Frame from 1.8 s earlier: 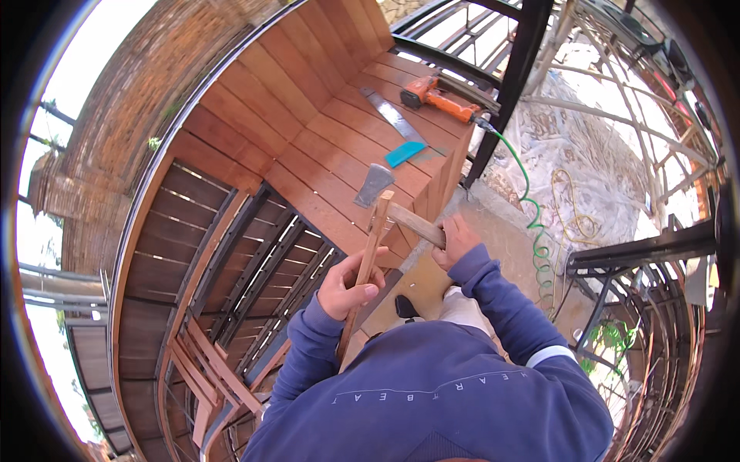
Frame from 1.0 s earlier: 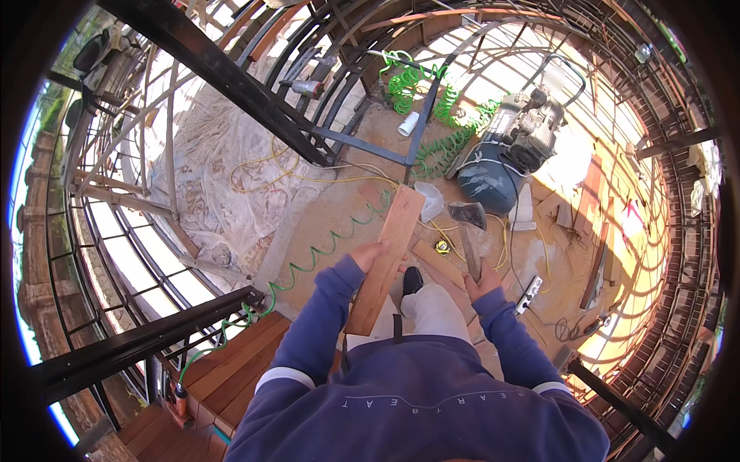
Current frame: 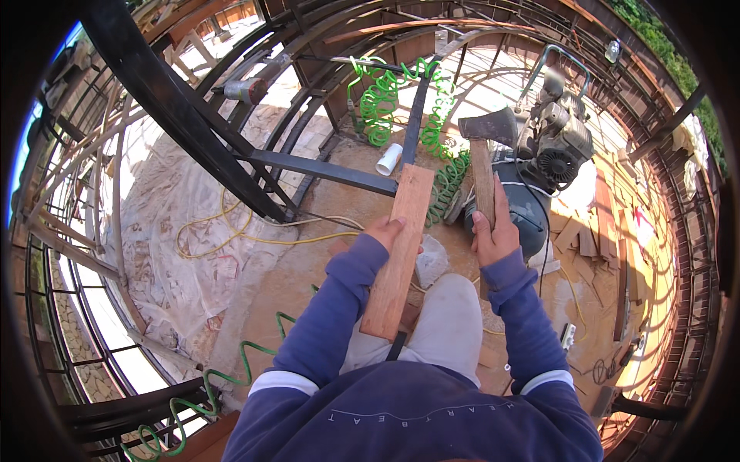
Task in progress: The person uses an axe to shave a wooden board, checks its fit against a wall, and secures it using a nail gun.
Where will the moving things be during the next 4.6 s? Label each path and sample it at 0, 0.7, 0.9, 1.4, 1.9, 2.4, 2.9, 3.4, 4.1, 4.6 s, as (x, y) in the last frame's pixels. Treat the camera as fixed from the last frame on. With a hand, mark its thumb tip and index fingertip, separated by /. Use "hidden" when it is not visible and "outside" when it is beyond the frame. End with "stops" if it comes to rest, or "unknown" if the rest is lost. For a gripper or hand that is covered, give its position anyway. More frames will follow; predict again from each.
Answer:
light wooden board with wing nuts: (399, 251) (394, 247) (393, 249) (391, 246) (401, 187) (385, 197) stops
axe with wooden handle: (483, 173) (441, 184) (446, 181) (438, 193) (493, 220) (447, 205) (425, 191) (432, 190) (438, 186) (441, 179)
left hand: (403, 219)/(411, 226) (399, 216)/(407, 224) (397, 216)/(405, 224) (396, 213)/(410, 220) (398, 224)/(375, 177) (381, 228)/(359, 201) stops
right hand: (471, 220)/(489, 184) (454, 224)/(463, 182) (455, 225)/(466, 182) (454, 232)/(462, 193) (482, 262)/(503, 229) (465, 247)/(471, 206) (462, 222)/(451, 181) (463, 226)/(460, 185) (457, 226)/(462, 185) (453, 221)/(459, 180)

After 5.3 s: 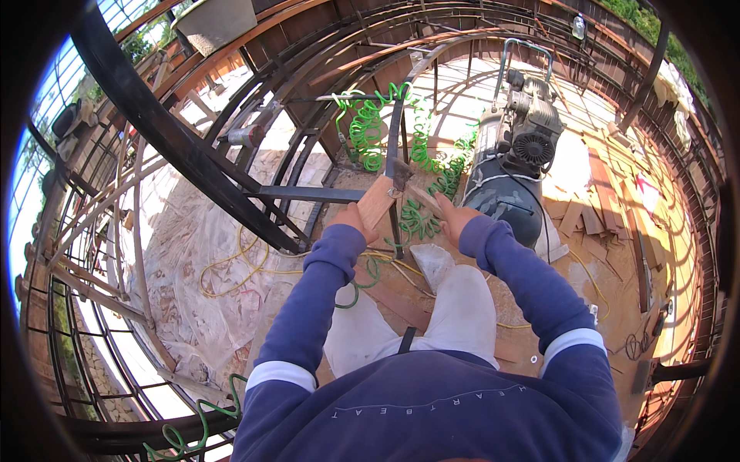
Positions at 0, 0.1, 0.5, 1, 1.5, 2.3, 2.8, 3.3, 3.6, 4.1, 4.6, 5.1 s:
light wooden board with wing nuts: (376, 204) (376, 206) (372, 213) (123, 298) hidden hidden hidden hidden hidden hidden hidden hidden
axe with wooden handle: (419, 194) (428, 194) (459, 170) (242, 13) hidden hidden hidden hidden hidden hidden hidden hidden
left hand: (373, 238)/(352, 217) (373, 238)/(352, 217) (382, 216)/(393, 193) unknown
right hand: (443, 224)/(442, 195) (445, 227)/(446, 202) (433, 218)/(437, 198) (274, 309)/(289, 202) unknown

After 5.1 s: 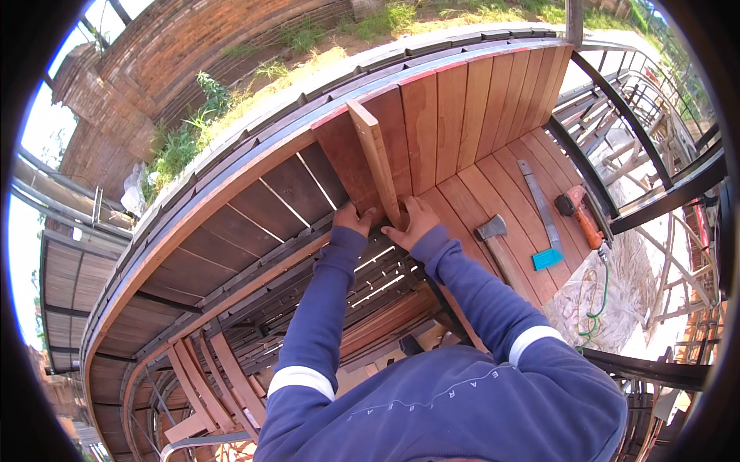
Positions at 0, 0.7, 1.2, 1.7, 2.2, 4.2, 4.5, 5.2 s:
light wooden board with wing nuts: (378, 165) (323, 187) (318, 190) (321, 193) (326, 194) (405, 156) (370, 171) (341, 183)
dark reddish wooden plank: (347, 162) hidden hidden hidden hidden (362, 155) (338, 167) (283, 158)
left hand: (371, 210)/(362, 202) (357, 220)/(357, 212) (356, 224)/(354, 212) (357, 222)/(352, 207) (357, 222)/(354, 209) (377, 191)/(376, 179) (364, 202)/(362, 189) (349, 204)/(345, 190)
right hand: (387, 227)/(402, 198) (388, 238)/(390, 222) (389, 239)/(391, 222) (391, 240)/(392, 223) (390, 239)/(392, 218) (406, 230)/(403, 214) (427, 215)/(418, 206) (389, 235)/(384, 200)

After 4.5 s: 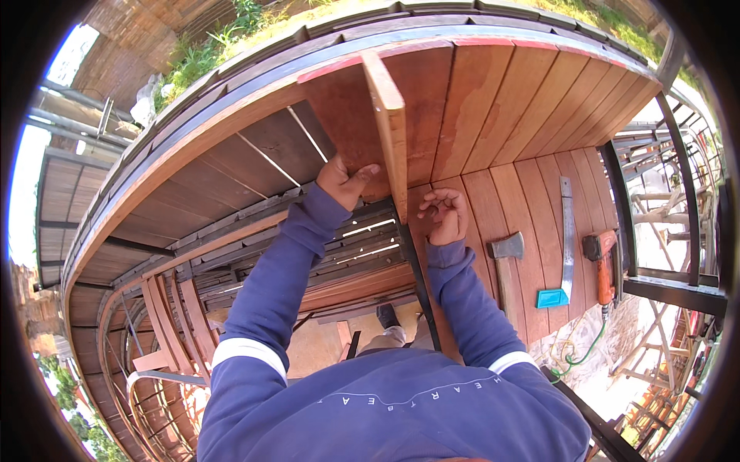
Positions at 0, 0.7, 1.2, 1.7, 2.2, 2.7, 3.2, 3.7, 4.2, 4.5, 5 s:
light wooden board with wing nuts: (391, 136) (347, 147) (356, 148) (369, 145) (388, 141) (388, 141) (403, 132) (403, 134) (395, 137) (392, 155) (392, 155)
dark reddish wooden plank: (349, 125) (269, 107) (274, 114) (269, 117) (238, 117) (336, 127) (370, 118) (370, 119) (358, 116) (327, 112) (292, 109)
left hand: (372, 172)/(374, 156) (354, 172)/(353, 153) (349, 167)/(343, 143) (342, 170)/(335, 145) (334, 171)/(330, 145) (367, 149)/(361, 133) (387, 142)/(376, 129) (386, 145)/(375, 129) (381, 144)/(373, 130) (361, 149)/(359, 132) (341, 150)/(337, 133)
right hand: (444, 206)/(436, 192) (393, 218)/(397, 178) (390, 220)/(397, 177) (387, 217)/(416, 170) (429, 201)/(438, 174) (411, 201)/(426, 181) (398, 185)/(410, 163) (399, 188)/(410, 165) (398, 199)/(412, 171) (453, 274)/(465, 254) (550, 308)/(562, 299)

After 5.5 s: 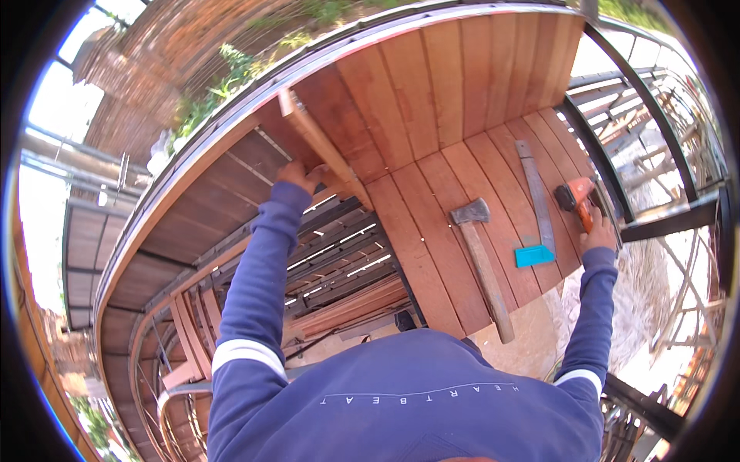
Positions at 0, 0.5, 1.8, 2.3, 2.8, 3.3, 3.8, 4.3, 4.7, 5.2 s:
orange nail gun: (580, 201) (603, 233) (356, 171) (347, 155) (354, 158) (384, 217) (370, 235) (372, 231) (365, 226) (510, 329)
dark reddish wooden plank: (295, 141) (311, 140) (319, 133) (319, 132) (321, 132) (319, 134) (313, 136) (311, 134) (308, 136) (308, 149)
left hand: (323, 166)/(305, 172) (335, 161)/(318, 163) (342, 164)/(330, 169) (342, 166)/(335, 167) (346, 168)/(336, 168) (340, 162)/(326, 161) (335, 163)/(318, 162) (335, 165)/(318, 166) (332, 163)/(317, 161) (337, 164)/(319, 167)
right hand: (588, 236)/(597, 207) (602, 266)/(614, 244) (337, 212)/(333, 200) (330, 191)/(327, 183) (336, 190)/(335, 181) (362, 247)/(368, 216) (352, 252)/(354, 249) (352, 249)/(354, 245) (348, 250)/(352, 243) (486, 367)/(489, 340)

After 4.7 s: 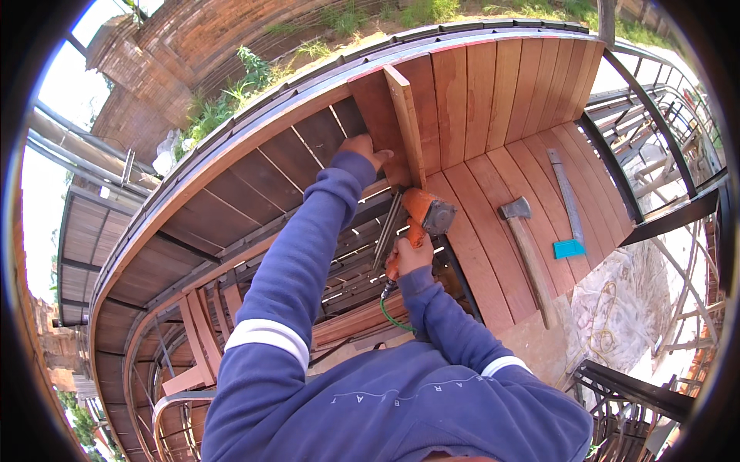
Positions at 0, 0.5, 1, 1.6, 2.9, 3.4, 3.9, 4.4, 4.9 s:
light wooden board with wing nuts: (406, 127) (406, 127) (419, 155) (376, 316) (524, 226) (492, 154) (441, 119) (445, 124) (445, 128)
orange nail gun: (419, 219) (587, 287) (601, 231) (588, 181) (600, 200) stops
left hand: (390, 154)/(371, 153) (402, 153)/(378, 157) (416, 147)/(400, 163) (318, 323)/(322, 308) (445, 251)/(462, 245) (355, 342)/(349, 342) (369, 351)/(365, 352) (375, 356)/(370, 356) (377, 359)/(372, 359)
right hand: (400, 242)/(403, 237) (566, 329)/(567, 303) (601, 261)/(611, 232) (593, 205)/(597, 180) (516, 265)/(517, 242) (480, 194)/(485, 186) (436, 153)/(440, 146) (440, 159)/(446, 153) (440, 158)/(447, 152)

